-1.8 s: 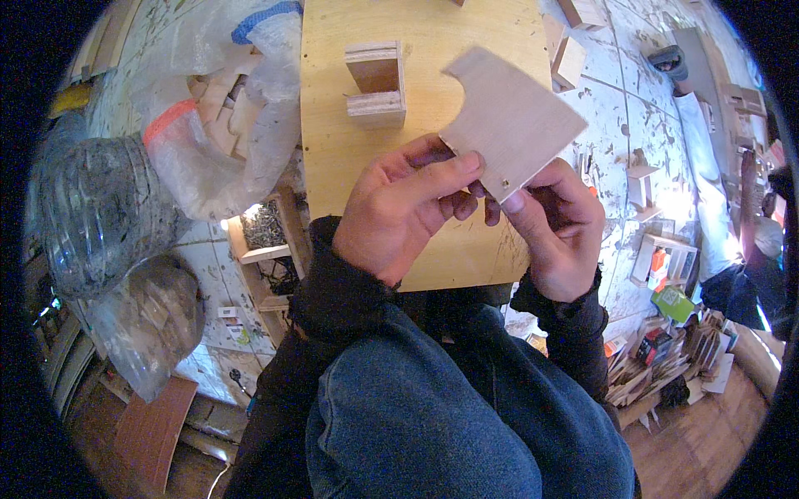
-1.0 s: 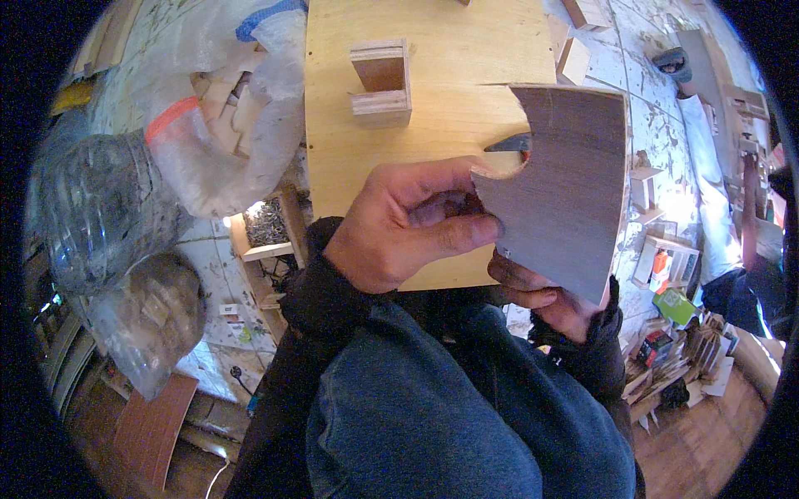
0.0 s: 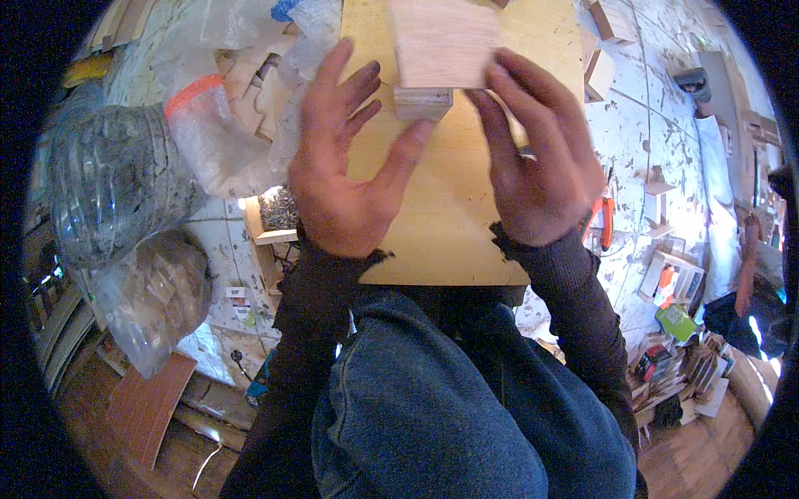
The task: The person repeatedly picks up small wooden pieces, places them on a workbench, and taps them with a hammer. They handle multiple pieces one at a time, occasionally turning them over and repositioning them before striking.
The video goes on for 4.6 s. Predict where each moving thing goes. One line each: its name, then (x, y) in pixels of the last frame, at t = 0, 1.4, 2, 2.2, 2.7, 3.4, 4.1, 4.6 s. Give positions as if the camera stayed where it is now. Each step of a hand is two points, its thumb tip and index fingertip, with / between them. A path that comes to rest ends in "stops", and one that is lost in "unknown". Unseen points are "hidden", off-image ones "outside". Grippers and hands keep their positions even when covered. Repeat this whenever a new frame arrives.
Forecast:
notched plywood panel: (444, 42) (412, 66) (415, 69) (417, 69) (414, 70) (426, 52) (436, 75) (382, 27)
U-shaped wooden block: (423, 101) (439, 119) (428, 120) (428, 120) (428, 120) hidden hidden hidden
left hand: (421, 115)/(351, 49) (415, 125)/(421, 90) (284, 206)/(280, 197) (300, 203)/(295, 193) (265, 219)/(261, 210) (414, 81)/(420, 59) (410, 64)/(431, 37) (457, 86)/(455, 72)
right hand: (496, 101)/(497, 73) (482, 123)/(463, 96) (481, 148)/(452, 93) (486, 150)/(453, 94) (486, 148)/(452, 96) (481, 146)/(449, 97) (473, 141)/(448, 94) (508, 128)/(494, 105)

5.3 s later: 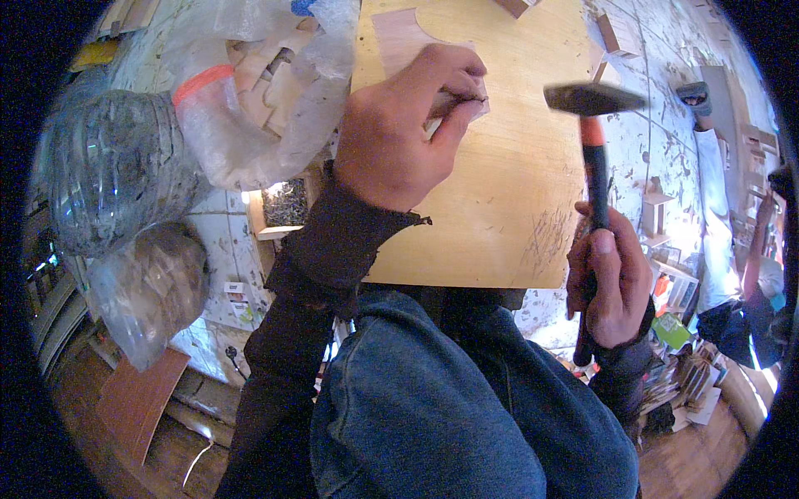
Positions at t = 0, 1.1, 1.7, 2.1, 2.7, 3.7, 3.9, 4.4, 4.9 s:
notched plywood panel: (407, 45) (442, 68) (426, 50) (427, 56) (436, 73) (454, 61) stops
hammer with orange and black handle: (595, 175) (550, 165) (535, 166) (533, 169) (551, 149) (534, 195) (533, 182) (477, 133) (542, 166)
left hand: (472, 106)/(475, 72) (452, 88)/(426, 41) (447, 126)/(460, 97) (451, 132)/(437, 79) (458, 140)/(446, 78) (266, 204)/(269, 199) (289, 218)/(284, 213) (280, 214)/(274, 207) (418, 100)/(420, 73)
right hand: (603, 233)/(579, 219) (558, 224)/(547, 228) (561, 230)/(540, 230) (565, 237)/(544, 239) (577, 228)/(559, 241) (545, 236)/(540, 240) (544, 226)/(537, 231) (518, 188)/(531, 212) (561, 215)/(552, 251)

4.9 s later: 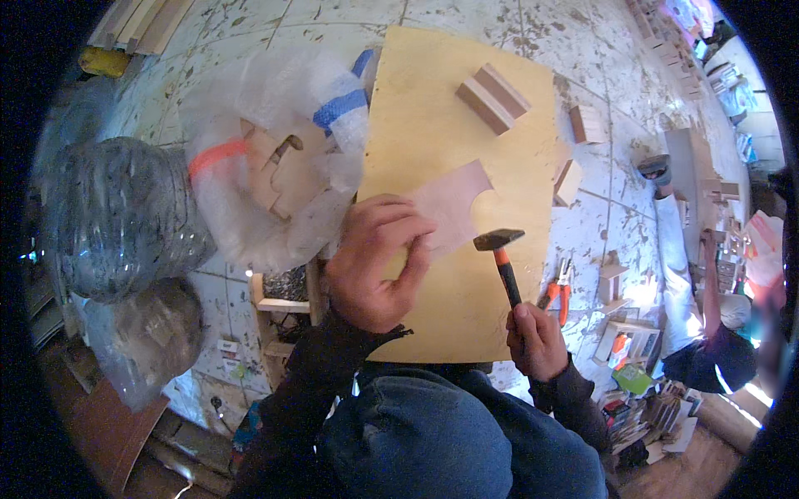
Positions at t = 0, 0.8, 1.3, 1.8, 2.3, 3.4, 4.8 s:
notched plywood panel: (447, 205) (439, 200) (440, 202) (438, 204) (469, 205) (480, 220) hidden
U-shaped wooden block: hidden hidden hidden hidden (438, 200) (459, 216) (460, 237)
hammer with orange and black handle: (506, 268) (525, 246) (703, 324) (493, 239) (552, 249) (538, 337) (538, 337)
notched plywood panel: hidden hidden hidden hidden hidden (239, 145) (479, 215)
left hand: (417, 235)/(422, 221) (448, 223)/(422, 179) (464, 237)/(415, 176) (470, 240)/(417, 176) (448, 229)/(471, 210) (220, 170)/(213, 162) (446, 242)/(450, 230)
right hand: (519, 307)/(511, 333) (537, 298)/(536, 312) (615, 345)/(596, 356) (505, 291)/(514, 297) (548, 287)/(543, 297) (516, 290)/(528, 267) (488, 252)/(497, 238)

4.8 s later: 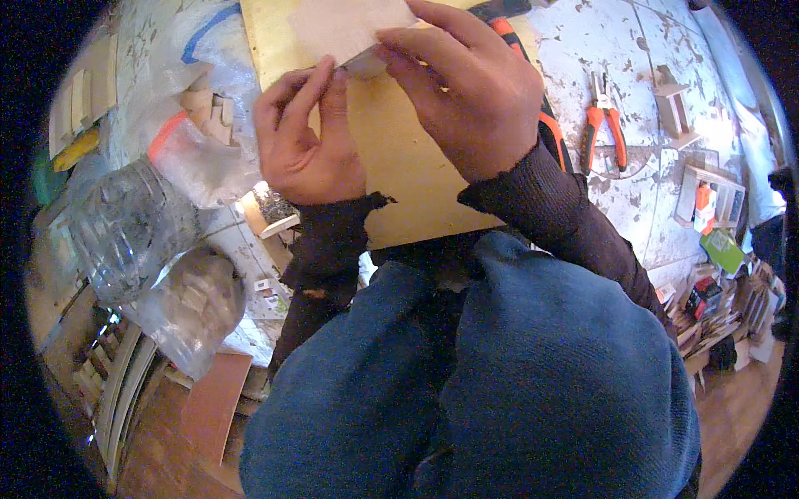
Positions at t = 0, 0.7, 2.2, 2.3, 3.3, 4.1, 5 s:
U-shaped wooden block: (363, 65) (346, 29) hidden hidden hidden hidden hidden
hammer with orange and black handle: (539, 106) (539, 106) (539, 106) (539, 106) (539, 106) (517, 61) hidden
notched plywood panel: (350, 25) outside outside outside (358, 1) outside outside
left hand: (339, 79)/(328, 62) (361, 68)/(355, 43) (290, 209)/(285, 208) (293, 206)/(288, 205) (208, 211)/(206, 201) (379, 25)/(380, 5) (377, 23)/outside
right hand: (395, 62)/(391, 36) (442, 48)/(387, 16) (460, 68)/(399, 21) (461, 67)/(398, 19) (431, 67)/(393, 30) (517, 88)/(536, 65) (688, 218)/(644, 245)

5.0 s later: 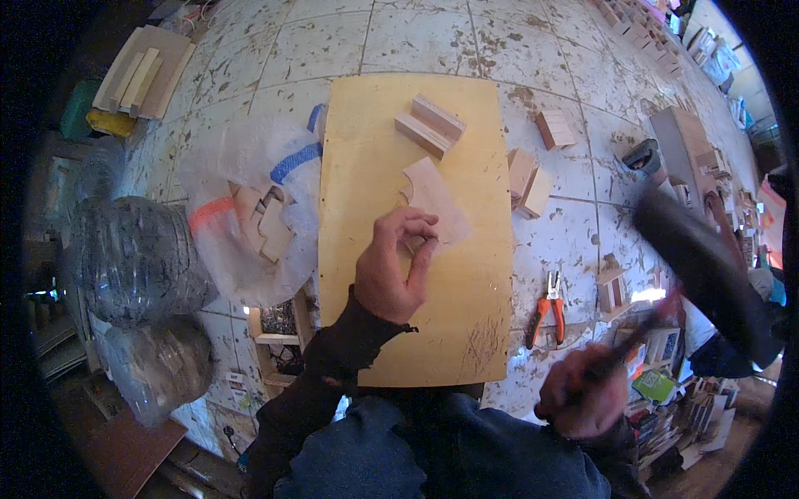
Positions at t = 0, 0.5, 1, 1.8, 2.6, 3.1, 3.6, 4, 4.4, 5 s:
hammer with orange and black handle: (662, 312) (563, 334) (507, 285) (618, 317) (485, 294) (514, 273) (466, 296) (482, 281) (454, 289) (501, 253)
notched plywood panel: (437, 203) (440, 210) (434, 206) (438, 209) (417, 255) (417, 255) (420, 262) (417, 257) (411, 261) (418, 258)
left hand: (430, 243)/(414, 213) (421, 228)/(402, 202) (430, 258)/(430, 243) (439, 261)/(425, 213) (290, 323)/(283, 318) (273, 322)/(268, 310) (399, 267)/(406, 245) (411, 289)/(389, 219) (415, 292)/(385, 209) (415, 296)/(386, 216)
right hand: (571, 376)/(550, 390) (509, 351)/(512, 366) (514, 345)/(511, 346) (524, 369)/(536, 378) (500, 338)/(497, 352) (526, 330)/(519, 350) (501, 357)/(505, 369) (527, 359)/(525, 369) (501, 354)/(507, 363) (509, 304)/(520, 297)

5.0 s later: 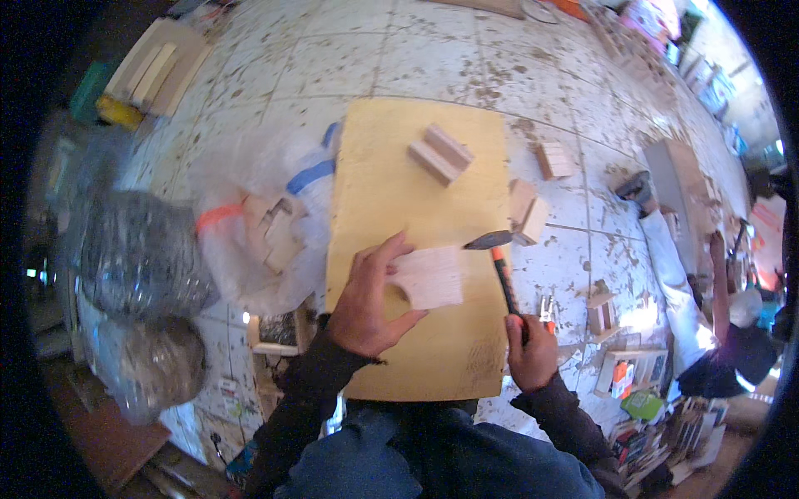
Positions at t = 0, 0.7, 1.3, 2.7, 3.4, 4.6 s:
U-shaped wooden block: hidden (601, 312) (561, 303) (561, 303) (561, 303) hidden
notched plywood panel: (429, 276) (606, 303) (568, 288) (568, 288) (568, 288) hidden
U-shaped wooden block: (441, 153) (441, 153) (431, 221) hidden hidden hidden
notched plywood panel: hidden hidden hidden (407, 241) (395, 238) (412, 223)
left hand: (421, 312)/(401, 235) (390, 257)/(400, 226) (423, 249)/(421, 226) (374, 200)/(367, 183) (403, 275)/(398, 244) (288, 327)/(284, 319)
right hand: (506, 323)/(517, 317) (604, 309)/(618, 307) (495, 292)/(513, 263) (434, 274)/(427, 248) (437, 268)/(433, 254) (461, 261)/(432, 247)

